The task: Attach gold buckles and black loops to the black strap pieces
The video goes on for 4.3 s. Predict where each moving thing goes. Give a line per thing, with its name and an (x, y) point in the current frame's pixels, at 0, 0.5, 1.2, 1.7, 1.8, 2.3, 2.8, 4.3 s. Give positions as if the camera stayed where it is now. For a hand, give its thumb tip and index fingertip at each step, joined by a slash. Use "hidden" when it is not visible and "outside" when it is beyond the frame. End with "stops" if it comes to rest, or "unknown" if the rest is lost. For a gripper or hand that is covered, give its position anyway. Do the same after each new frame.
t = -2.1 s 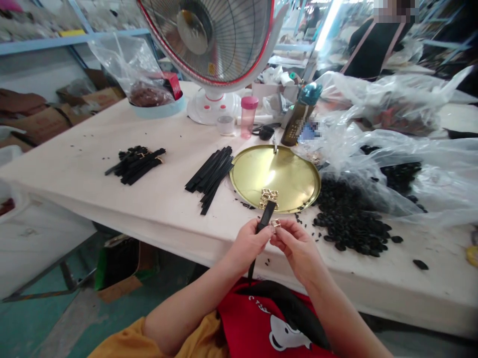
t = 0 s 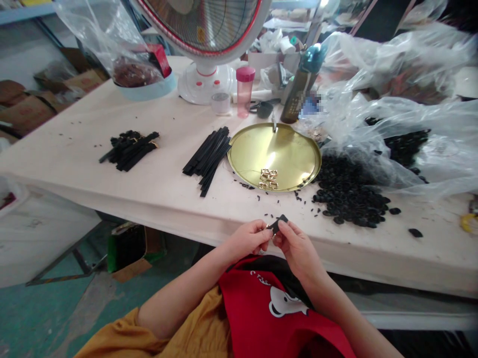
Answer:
black strap: (275, 227) (279, 230) (281, 221) (283, 225) (278, 227) (271, 210) (272, 200) (269, 219)
gold buckle: (270, 231) (272, 232) (277, 223) (276, 223) (272, 224) hidden hidden hidden
small black loop: hidden hidden hidden hidden hidden (315, 195) (282, 194) (278, 214)
left hand: (274, 233)/(268, 240) (276, 237)/(270, 245) (279, 228)/(274, 236) (280, 229)/(271, 235) (280, 231)/(276, 227) (272, 213)/(271, 221) (276, 200)/(276, 210) (274, 219)/(273, 230)
right hand: (279, 222)/(278, 229) (278, 232)/(280, 237) (281, 222)/(282, 226) (286, 227)/(285, 230) (285, 230)/(282, 237) (319, 197)/(321, 199) (283, 196)/(284, 194) (284, 214)/(284, 217)

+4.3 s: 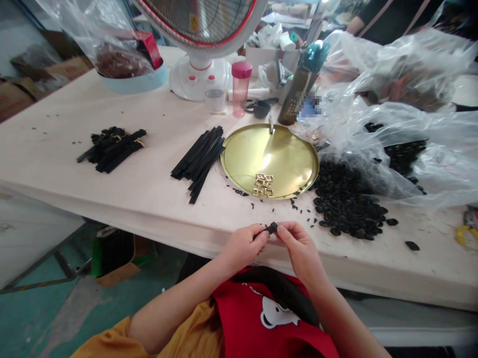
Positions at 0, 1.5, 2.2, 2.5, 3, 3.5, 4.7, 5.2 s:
black strap: (263, 233) (275, 254) (262, 244) (260, 242) (264, 258) (267, 270) (270, 279) (268, 269)
gold buckle: hidden (268, 254) (276, 244) (278, 239) (287, 250) (292, 259) (300, 277) (293, 265)
small black loop: (273, 228) (286, 253) (273, 248) (273, 241) (270, 257) (274, 267) (276, 277) (272, 267)
left hand: (268, 234)/(266, 246) (265, 258)/(261, 266) (269, 243)/(265, 243) (259, 248)/(262, 248) (268, 263)/(270, 263) (272, 279)/(274, 277) (277, 281)/(276, 275) (272, 274)/(267, 287)
right hand: (279, 228)/(279, 230) (276, 255)/(278, 262) (275, 245)/(276, 250) (278, 238)/(281, 246) (274, 251)/(275, 249) (280, 259)/(282, 261) (279, 272)/(281, 276) (277, 261)/(270, 255)

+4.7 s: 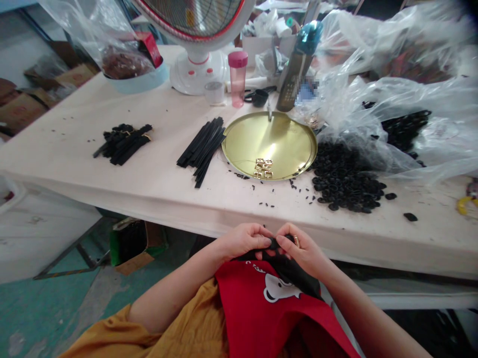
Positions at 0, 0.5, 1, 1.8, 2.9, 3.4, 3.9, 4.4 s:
black strap: (269, 245) (267, 236) (258, 206) (236, 196) stops
gold buckle: (296, 241) (290, 232) (277, 202) (265, 193) stops
small black loop: (274, 244) (271, 235) (265, 206) (254, 194) stops
black strap: hidden hidden hidden (200, 132) (248, 227) (252, 223) (250, 239) (242, 244)
small black loop: hidden hidden hidden hidden hidden (313, 185) (297, 200) (291, 184)
left hand: (274, 243)/(275, 242) (269, 237)/(266, 250) (258, 207)/(260, 216) (202, 139)/(200, 142) (269, 204)/(277, 206) (267, 198)/(281, 201) (268, 211)/(285, 216) (261, 213)/(274, 217)
right hand: (276, 237)/(279, 242) (274, 228)/(269, 226) (265, 197)/(262, 195) (269, 192)/(268, 191) (315, 194)/(314, 192) (315, 189)/(317, 192) (300, 199)/(294, 197) (309, 195)/(311, 188)

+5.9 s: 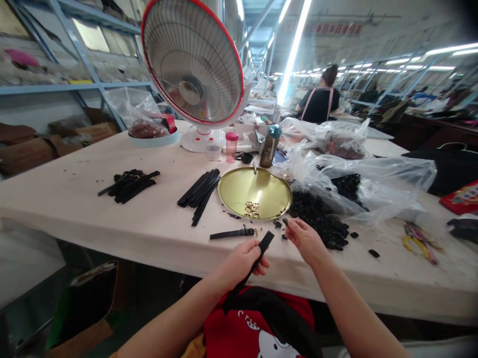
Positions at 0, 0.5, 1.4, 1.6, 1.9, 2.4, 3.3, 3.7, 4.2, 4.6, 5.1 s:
black strap: (252, 265) (258, 235) (263, 249) (263, 247) (260, 244) (257, 226) (254, 224) (238, 218) (243, 223) (241, 226) (244, 221)
small black loop: (286, 222) (269, 229) (269, 246) (267, 246) (267, 239) (254, 229) hidden hidden hidden hidden hidden
gold buckle: hidden hidden hidden hidden hidden hidden hidden (254, 214) (249, 226) (245, 232) (253, 228)
left hand: (263, 249)/(266, 252) (258, 235)/(258, 245) (266, 252)/(262, 261) (264, 250)/(262, 260) (258, 248)/(258, 258) (253, 230)/(252, 240) (247, 222)/(246, 232) (234, 220)/(234, 231) (245, 228)/(245, 226) (244, 232)/(243, 236) (243, 225)/(246, 235)
right hand: (289, 221)/(288, 225) (270, 227)/(268, 224) (267, 248)/(269, 247) (264, 245)/(266, 245) (267, 236)/(267, 236) (257, 230)/(259, 235) (256, 218)/(257, 222) (255, 216)/(258, 216) (245, 232)/(246, 233) (245, 240)/(242, 229) (256, 228)/(256, 225)

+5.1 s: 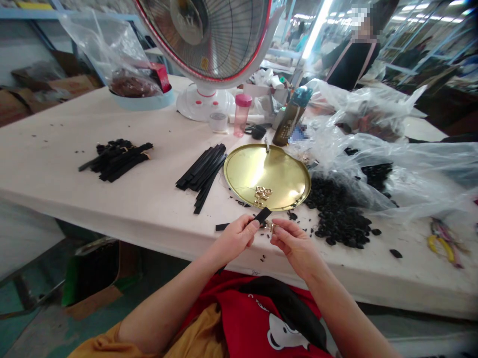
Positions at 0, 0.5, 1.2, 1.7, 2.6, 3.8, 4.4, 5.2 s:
black strap: (260, 218) (269, 234) (276, 236) (276, 239) (283, 249) (274, 224) (271, 247) (273, 248)
gold buckle: (270, 227) (278, 226) (268, 241) (268, 243) (272, 249) hidden hidden hidden
small black loop: hidden hidden hidden hidden hidden (291, 227) (281, 242) (283, 245)
left hand: (260, 224)/(261, 234) (268, 238)/(273, 234) (270, 245)/(270, 249) (272, 247)/(268, 253) (279, 254)/(264, 259) (277, 228)/(276, 233) (274, 249)/(274, 255) (276, 250)/(276, 258)
right hand: (275, 229)/(274, 223) (281, 228)/(277, 223) (274, 240)/(276, 242) (275, 243)/(274, 249) (278, 251)/(279, 253) (294, 226)/(290, 224) (287, 242)/(286, 241) (286, 244)/(285, 244)

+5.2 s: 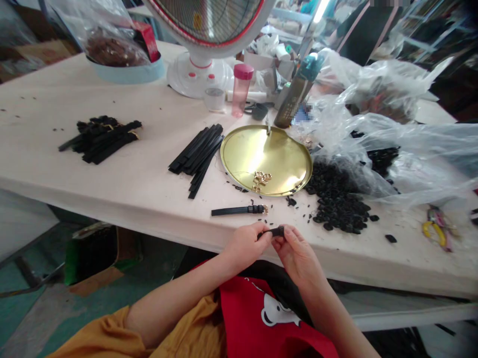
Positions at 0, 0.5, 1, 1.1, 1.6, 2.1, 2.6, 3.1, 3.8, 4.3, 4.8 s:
black strap: (269, 234) (274, 227) (279, 244) (277, 247) (270, 252) (261, 243) (263, 242) (267, 246) (264, 257) (263, 256) (263, 267)
gold buckle: hidden (269, 227) (273, 241) (273, 242) (276, 248) (284, 236) (283, 235) (291, 242) (292, 256) (293, 256) (289, 265)
small black loop: (279, 231) (278, 228) (283, 245) (282, 248) (279, 260) (267, 242) (268, 242) (272, 246) (270, 258) (269, 256) (268, 267)
left hand: (272, 235)/(272, 243) (266, 230)/(268, 221) (272, 244)/(268, 242) (273, 245)/(267, 241) (273, 255)/(269, 250) (265, 250)/(263, 244) (269, 246)/(271, 242) (271, 251)/(275, 247) (268, 260)/(266, 256) (270, 263)/(262, 273) (267, 267)/(256, 281)
right hand: (283, 229)/(282, 229) (276, 226)/(274, 227) (285, 240)/(284, 241) (282, 242)/(273, 239) (279, 256)/(273, 261) (273, 235)/(278, 234) (274, 235)/(274, 241) (277, 238)/(277, 245) (274, 255)/(274, 257) (275, 251)/(276, 255) (275, 257)/(272, 264)

